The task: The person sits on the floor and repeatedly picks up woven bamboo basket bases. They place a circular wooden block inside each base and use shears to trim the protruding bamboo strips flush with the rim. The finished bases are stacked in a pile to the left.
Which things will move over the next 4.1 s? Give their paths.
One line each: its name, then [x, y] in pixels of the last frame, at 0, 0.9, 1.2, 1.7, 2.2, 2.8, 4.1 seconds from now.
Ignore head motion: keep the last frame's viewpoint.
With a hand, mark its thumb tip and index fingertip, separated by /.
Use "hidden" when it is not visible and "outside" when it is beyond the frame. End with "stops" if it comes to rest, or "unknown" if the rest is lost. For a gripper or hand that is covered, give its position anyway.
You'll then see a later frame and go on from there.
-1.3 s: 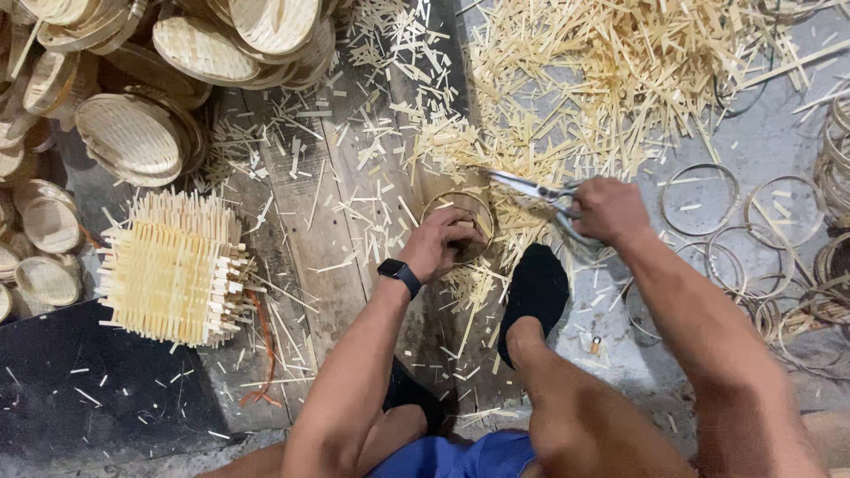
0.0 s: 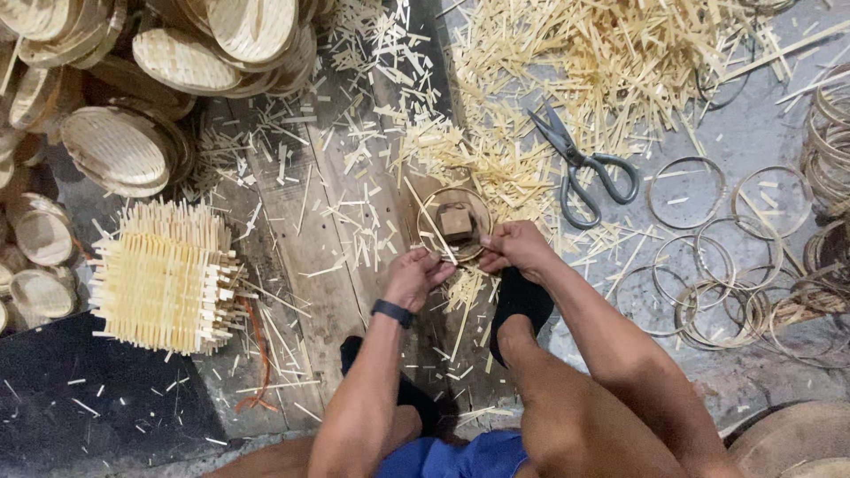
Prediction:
round woven bamboo basket base: [454, 224] [455, 215] [459, 212] [401, 140] hidden hidden hidden
circular wooden block with handle: [454, 223] [468, 234] [467, 230] [481, 247] [468, 244] [426, 232] hidden
square woven bamboo mat: [165, 278] [165, 278] [165, 278] [165, 278] [165, 278] [165, 278] [391, 214]
left hand: [433, 251]/[436, 251] [447, 209]/[447, 196] [441, 198]/[441, 198] [374, 84]/[375, 101] [429, 180]/[429, 192] [279, 235]/[251, 220] [339, 230]/[329, 227]
right hand: [483, 239]/[487, 246] [476, 219]/[474, 228] [469, 220]/[467, 228] [499, 235]/[494, 249] [492, 236]/[480, 244] [463, 227]/[460, 229] [493, 212]/[483, 208]

